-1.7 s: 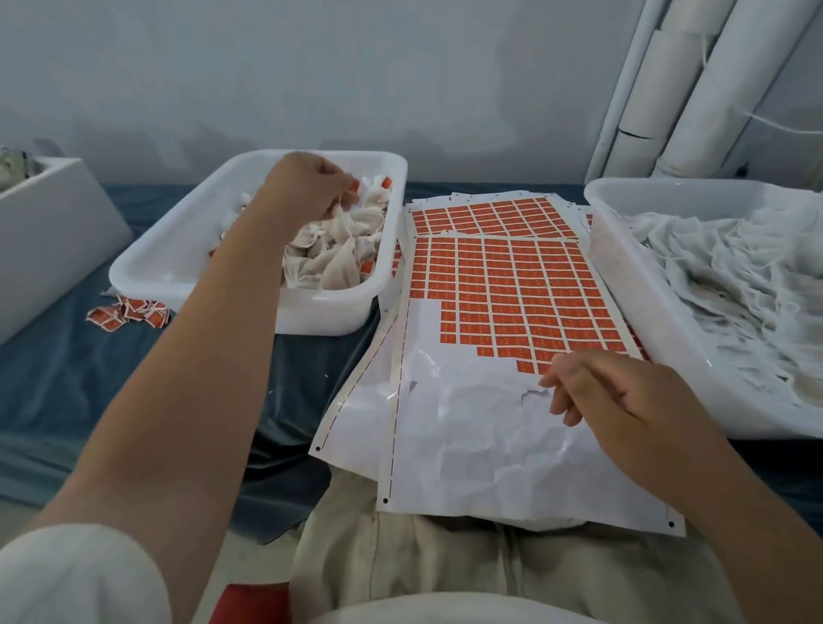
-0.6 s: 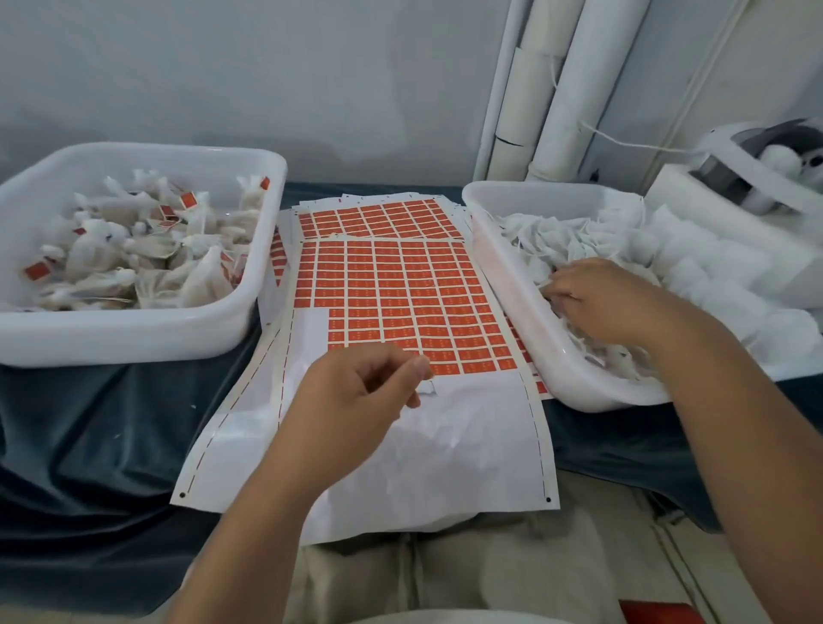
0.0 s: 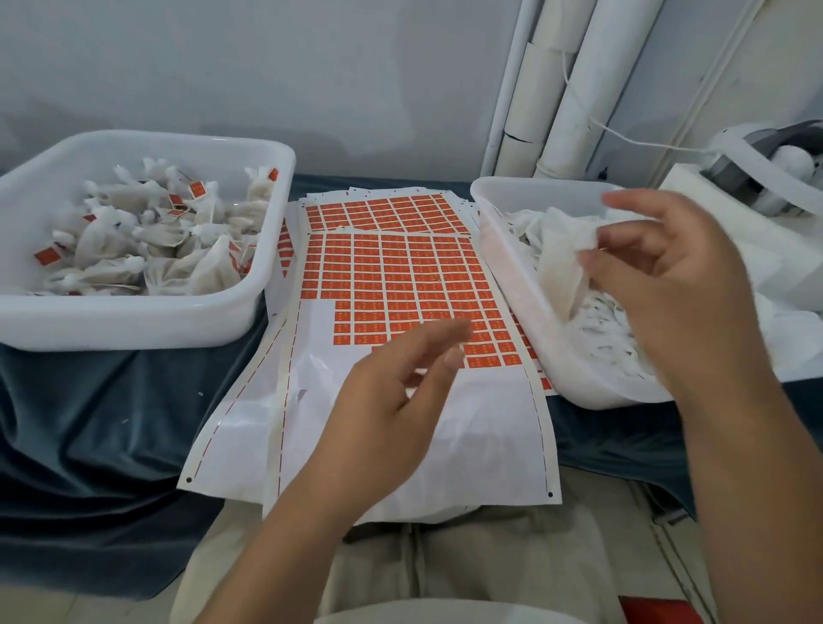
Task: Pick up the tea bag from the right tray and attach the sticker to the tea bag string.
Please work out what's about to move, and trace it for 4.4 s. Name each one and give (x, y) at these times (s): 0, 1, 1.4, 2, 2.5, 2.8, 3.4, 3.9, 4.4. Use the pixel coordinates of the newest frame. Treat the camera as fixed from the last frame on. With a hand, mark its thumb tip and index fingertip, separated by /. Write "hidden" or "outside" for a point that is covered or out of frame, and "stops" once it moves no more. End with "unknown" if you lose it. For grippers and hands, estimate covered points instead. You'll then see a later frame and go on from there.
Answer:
white tea bag: (563, 264) (408, 354) (407, 372) (414, 406) (529, 399) (511, 395) (475, 389) (445, 383) (422, 404)
left hand: (458, 352)/(475, 328) (417, 331)/(440, 351) (447, 349)/(455, 374) (440, 347)/(437, 409) (395, 377)/(350, 327) (385, 372)/(363, 367) (415, 366)/(401, 342) (469, 383)/(469, 405) (428, 354)/(463, 389)
right hand: (588, 248)/(611, 192) (441, 363)/(441, 383) (477, 350)/(510, 376) (497, 322)/(529, 359) (528, 292)/(503, 310) (428, 367)/(427, 376) (429, 363)/(421, 380) (501, 304)/(471, 301) (505, 320)/(501, 310)

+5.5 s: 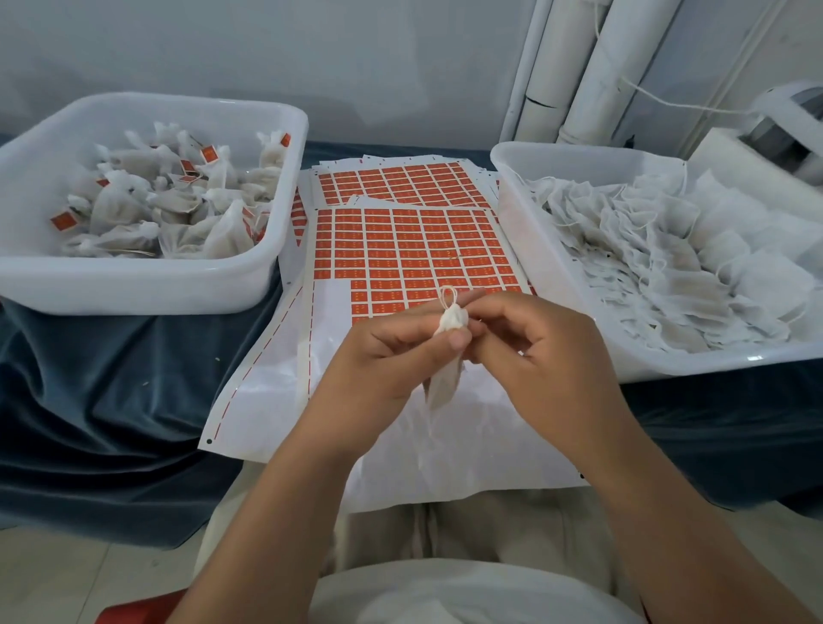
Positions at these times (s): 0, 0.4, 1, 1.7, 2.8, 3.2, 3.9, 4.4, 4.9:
white tea bag: (446, 356) (432, 341) (474, 406) (453, 385) (425, 401) (427, 391) (440, 362) (426, 346) (420, 372)
left hand: (456, 320)/(480, 313) (446, 303)/(468, 311) (461, 400)/(468, 419) (469, 354)/(508, 382) (461, 347)/(465, 382) (452, 333)/(460, 382) (438, 294)/(461, 315) (442, 298)/(452, 335) (458, 319)/(462, 326)
right hand: (465, 323)/(448, 315) (457, 340)/(456, 347) (463, 395)/(478, 392) (488, 353)/(477, 357) (462, 348)/(464, 345) (475, 337)/(464, 339) (491, 327)/(487, 343) (476, 305)/(456, 310) (483, 312)/(452, 308)

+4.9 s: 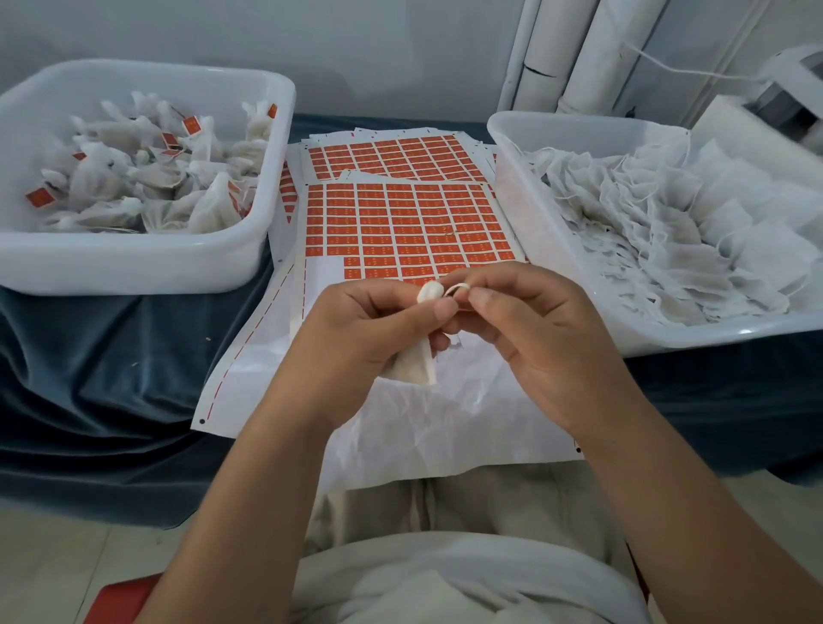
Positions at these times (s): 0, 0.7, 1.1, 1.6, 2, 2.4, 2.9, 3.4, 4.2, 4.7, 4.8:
white tea bag: (415, 347) (427, 327) (419, 321) (444, 338) (471, 332) hidden hidden hidden (491, 377) (465, 362) (438, 363)
orange sticker: hidden hidden hidden hidden hidden (442, 323) (428, 326) (431, 326) (473, 275) (428, 296) (435, 305)
left hand: (454, 291)/(458, 299) (441, 271)/(448, 284) (416, 259)/(447, 284) (440, 281)/(462, 312) (472, 296)/(475, 311) (440, 332)/(412, 304) (423, 323)/(408, 315) (425, 319)/(413, 319) (448, 281)/(462, 281) (410, 291)/(414, 296) (420, 297)/(419, 307)
right hand: (479, 284)/(448, 280) (497, 269)/(473, 275) (494, 276)/(497, 280) (511, 257)/(517, 265) (548, 233)/(548, 247) (459, 304)/(457, 302) (439, 330)/(442, 326) (447, 326)/(455, 344) (498, 265)/(487, 277) (460, 305)/(447, 247) (458, 305)/(454, 242)

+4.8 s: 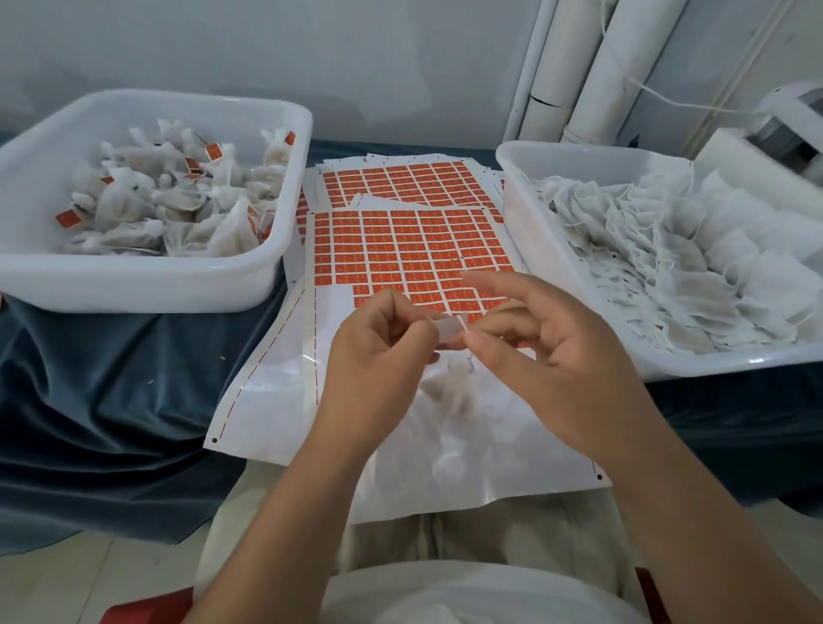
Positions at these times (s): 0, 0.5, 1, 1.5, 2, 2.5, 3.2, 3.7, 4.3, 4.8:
white tea bag: (450, 389) (456, 409) (438, 413) (431, 421) (429, 411) (408, 408) (410, 422) (413, 417) (416, 417) (371, 359)
orange sticker: (446, 329) (472, 350) (479, 350) (472, 333) (470, 331) (469, 342) (478, 361) (477, 354) (461, 341) (409, 284)
left hand: (432, 322)/(431, 331) (455, 334)/(448, 347) (458, 328)/(457, 335) (452, 308)/(462, 316) (441, 288)/(472, 320) (458, 312)/(471, 336) (473, 333)/(476, 353) (464, 331)/(473, 343) (450, 321)/(470, 345) (407, 267)/(411, 284)
right hand: (471, 332)/(467, 271) (474, 322)/(473, 263) (485, 311)/(483, 267) (491, 303)/(493, 266) (486, 306)/(489, 278) (482, 309)/(483, 279) (483, 306)/(480, 265) (468, 303)/(475, 272) (463, 328)/(473, 370) (484, 323)/(483, 369)

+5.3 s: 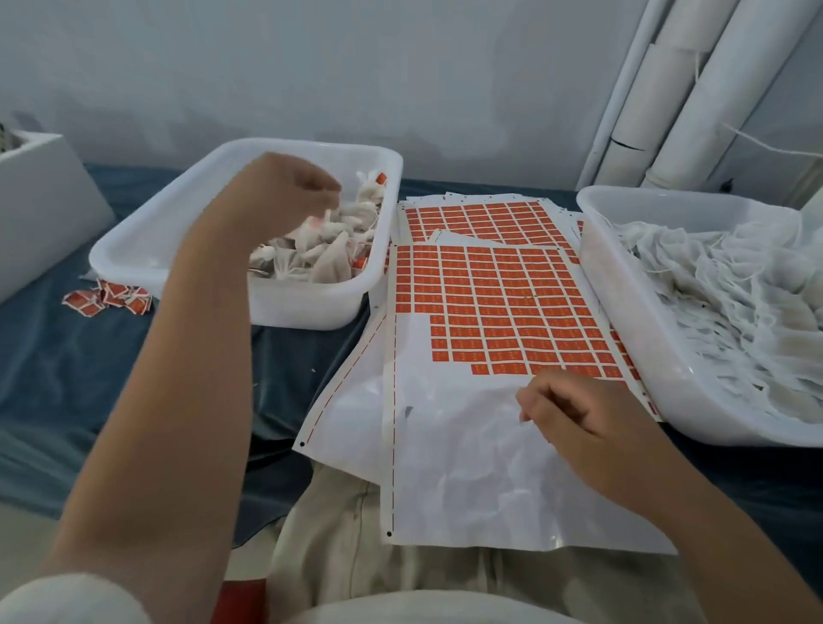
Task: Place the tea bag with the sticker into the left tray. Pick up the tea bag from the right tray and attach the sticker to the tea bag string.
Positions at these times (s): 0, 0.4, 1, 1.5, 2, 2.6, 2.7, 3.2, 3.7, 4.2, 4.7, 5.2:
orange sticker: (316, 223) (313, 217) (307, 208) stops
white tea bag: hidden hidden (798, 342) (756, 325) (579, 385) (510, 354) (517, 372) (514, 371) (567, 404) (624, 439) hidden hidden
left hand: (335, 198)/(341, 197) (400, 207)/(415, 220) (536, 354)/(538, 367) (566, 365)/(567, 348) (613, 411)/(596, 336) (545, 332)/(544, 363) (572, 360)/(554, 368) (539, 330)/(553, 378) (562, 364)/(566, 409) (514, 352)/(503, 346) (529, 385)/(515, 348) (542, 407)/(532, 397)
right hand: (533, 392)/(528, 422) (665, 323)/(646, 334) (818, 338)/(790, 309) (821, 281)/outside (584, 346)/(571, 310) (581, 353)/(575, 381) (584, 358)/(588, 393) (608, 332)/(609, 363) (628, 314)/(637, 334) (689, 314)/(733, 351) (545, 385)/(566, 373) (549, 385)/(562, 402)

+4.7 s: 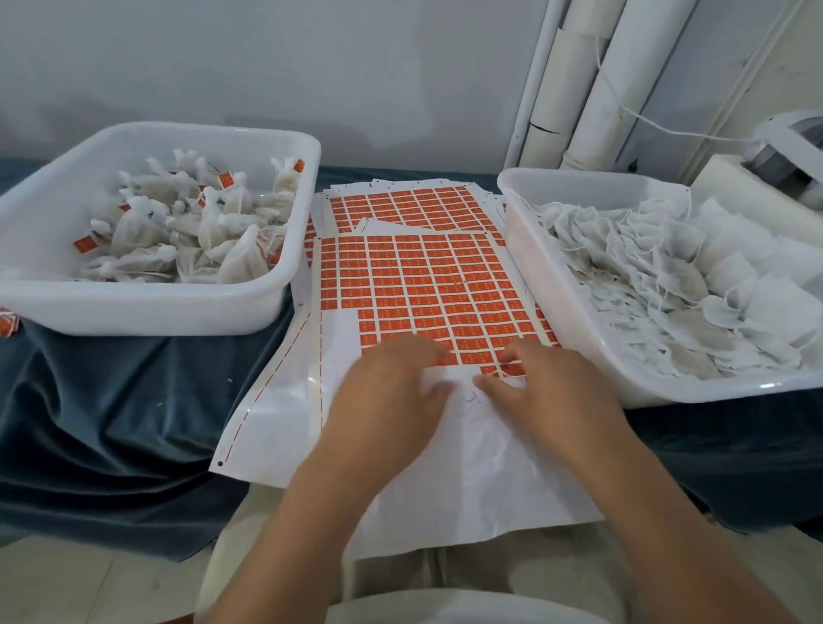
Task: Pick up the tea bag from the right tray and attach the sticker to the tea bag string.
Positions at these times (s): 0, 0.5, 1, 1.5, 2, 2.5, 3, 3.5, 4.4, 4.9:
white tea bag: hidden hidden hidden hidden (487, 388) (486, 404) (445, 359) (441, 358) (470, 436) (452, 423)
left hand: (458, 372)/(444, 336) (474, 392)/(465, 383) (473, 391)/(465, 383) (546, 410)/(519, 351) (507, 383)/(520, 407) (505, 368)/(530, 391) (449, 317)/(484, 317) (455, 325)/(477, 350) (481, 380)/(502, 410) (457, 362)/(481, 357)
right hand: (475, 370)/(496, 355) (480, 370)/(494, 385) (485, 366)/(496, 382) (507, 319)/(484, 351) (590, 274)/(549, 289) (542, 288)/(515, 300) (499, 319)/(465, 314) (482, 352)/(478, 346) (487, 356)/(465, 362) (492, 370)/(474, 380)

